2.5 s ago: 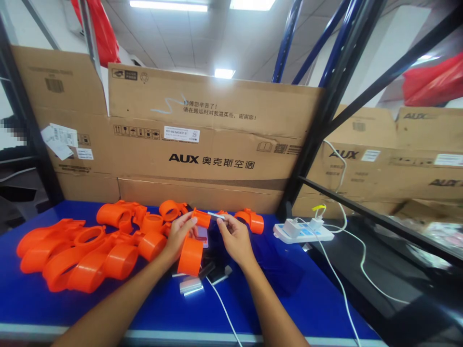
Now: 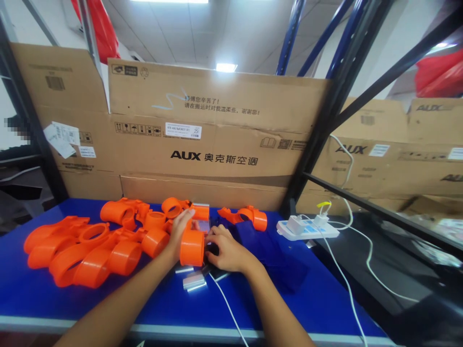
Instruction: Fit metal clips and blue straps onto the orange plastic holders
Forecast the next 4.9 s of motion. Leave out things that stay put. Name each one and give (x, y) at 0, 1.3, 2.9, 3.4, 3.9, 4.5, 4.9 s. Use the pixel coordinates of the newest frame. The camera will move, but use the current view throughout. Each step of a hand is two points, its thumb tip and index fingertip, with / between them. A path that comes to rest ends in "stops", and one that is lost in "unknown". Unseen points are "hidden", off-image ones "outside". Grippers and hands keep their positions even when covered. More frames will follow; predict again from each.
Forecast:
orange plastic holder: (193, 241) (202, 250) (195, 243) (196, 244) (192, 240) (204, 255) (204, 256)
black plastic clip: (211, 249) (211, 216) (202, 208) (202, 209) (198, 207) (201, 217) (200, 219)
blue strap: hidden hidden (216, 231) (218, 231) (218, 217) (218, 217) (213, 219)
left hand: (194, 210)/(193, 221) (206, 219)/(207, 216) (197, 211)/(195, 218) (198, 211)/(195, 218) (194, 208)/(199, 219) (208, 221)/(206, 224) (208, 221)/(205, 223)
right hand: (209, 253)/(203, 248) (218, 221)/(216, 213) (217, 232)/(214, 227) (218, 233)/(216, 226) (216, 220)/(217, 208) (216, 221)/(217, 211) (215, 223)/(211, 212)

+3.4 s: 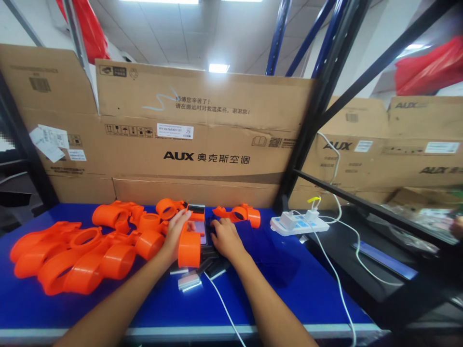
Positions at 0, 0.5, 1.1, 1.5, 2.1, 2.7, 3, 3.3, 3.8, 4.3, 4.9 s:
orange plastic holder: (190, 243) (187, 239) (199, 254) (198, 255) (198, 253) (199, 252) (198, 251) (199, 251) (199, 250) (198, 261) (196, 256)
black plastic clip: (196, 208) (192, 207) (195, 217) (195, 218) (193, 216) (192, 216) (190, 215) (190, 216) (191, 216) (201, 221) hidden
blue strap: (213, 229) (212, 216) (212, 216) (207, 217) (202, 219) (201, 219) (201, 219) (200, 219) (201, 219) (207, 224) (204, 222)
left hand: (191, 210)/(190, 217) (187, 208)/(193, 218) (202, 220)/(200, 223) (202, 220)/(199, 222) (199, 222)/(196, 221) (198, 220)/(195, 220) (197, 220)/(194, 220) (198, 220)/(194, 221) (198, 220)/(195, 221) (206, 228)/(204, 211) (207, 229)/(207, 211)
right hand: (214, 232)/(211, 225) (210, 219)/(211, 207) (210, 219)/(211, 210) (209, 222)/(204, 211) (207, 224)/(202, 209) (206, 223)/(199, 211) (207, 225)/(199, 209) (208, 226)/(201, 208) (207, 226)/(200, 210) (210, 218)/(203, 209) (209, 218)/(207, 210)

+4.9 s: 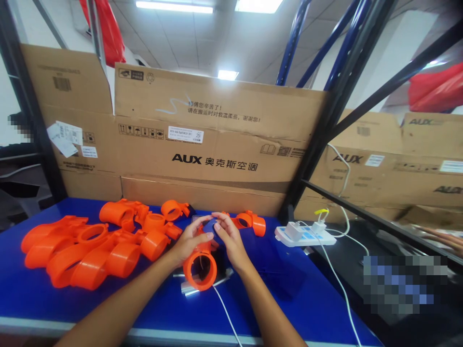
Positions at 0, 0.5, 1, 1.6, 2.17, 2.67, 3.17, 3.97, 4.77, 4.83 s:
orange plastic holder: (200, 260) (199, 262) (200, 261) (196, 250) (198, 252) (196, 251) (203, 247) (214, 239) (205, 224) (204, 224)
blue strap: (210, 227) (207, 226) (206, 225) (196, 215) (197, 216) (193, 215) (197, 218) (204, 222) (212, 227) (212, 227)
left hand: (213, 234)/(212, 216) (211, 231)/(212, 218) (209, 229)/(212, 218) (193, 212)/(205, 209) (195, 214)/(207, 211) (190, 213)/(205, 211) unknown
right hand: (215, 223)/(213, 215) (211, 224)/(214, 219) (215, 221)/(216, 225) (255, 227)/(253, 215) (240, 214)/(240, 214) (219, 224)/(216, 209) (224, 218)/(220, 209) (213, 227)/(213, 216) (207, 236)/(213, 214) (207, 236)/(213, 214)

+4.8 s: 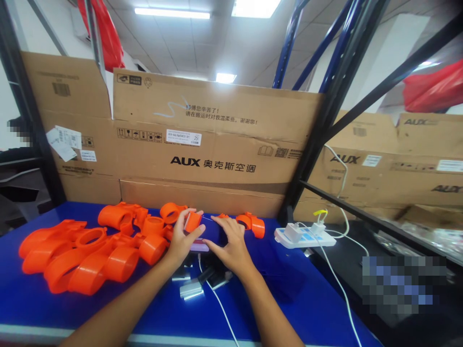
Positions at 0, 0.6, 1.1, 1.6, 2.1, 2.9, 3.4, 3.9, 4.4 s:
orange plastic holder: (203, 227) (201, 228) (220, 226) (216, 225) (217, 225) (200, 232) (162, 233) (151, 240) (151, 240)
orange plastic holder: (153, 249) (153, 249) (153, 249) (153, 249) (153, 243) (147, 232) (133, 216) (135, 215) (148, 219)
black plastic clip: hidden hidden hidden (227, 201) (229, 206) (212, 212) hidden hidden hidden
blue strap: (211, 229) (210, 230) (218, 211) (227, 209) (227, 213) (211, 220) hidden hidden hidden
left hand: (203, 224)/(195, 210) (202, 222)/(194, 213) (206, 229)/(207, 213) (216, 243)/(213, 217) (181, 235)/(177, 224) (151, 233)/(152, 222) (131, 218)/(131, 208) (134, 218)/(133, 207) (148, 222)/(148, 211)
right hand: (206, 238)/(212, 216) (206, 238)/(211, 216) (228, 220)/(227, 212) (228, 217)/(220, 222) (223, 221)/(222, 222) (209, 227)/(209, 219) (175, 235)/(184, 222) (173, 237)/(185, 223) (176, 236)/(181, 223)

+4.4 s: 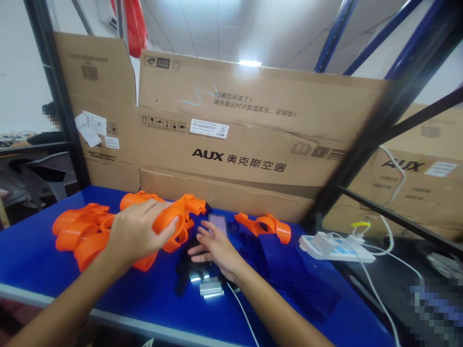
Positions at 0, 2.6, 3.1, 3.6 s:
orange plastic holder: (174, 214) hidden (212, 238) (211, 239)
right hand: (196, 232)/(200, 218) (216, 280)/(213, 284) (215, 281)/(214, 284) (212, 286)/(211, 278)

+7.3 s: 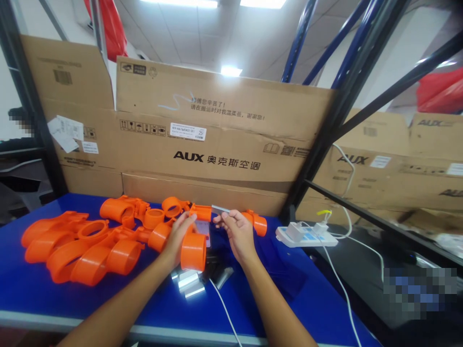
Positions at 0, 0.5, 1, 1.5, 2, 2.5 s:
right hand: (223, 214)/(226, 217) (221, 214)/(222, 219) (221, 216)/(223, 222) (222, 217)/(225, 226) stops

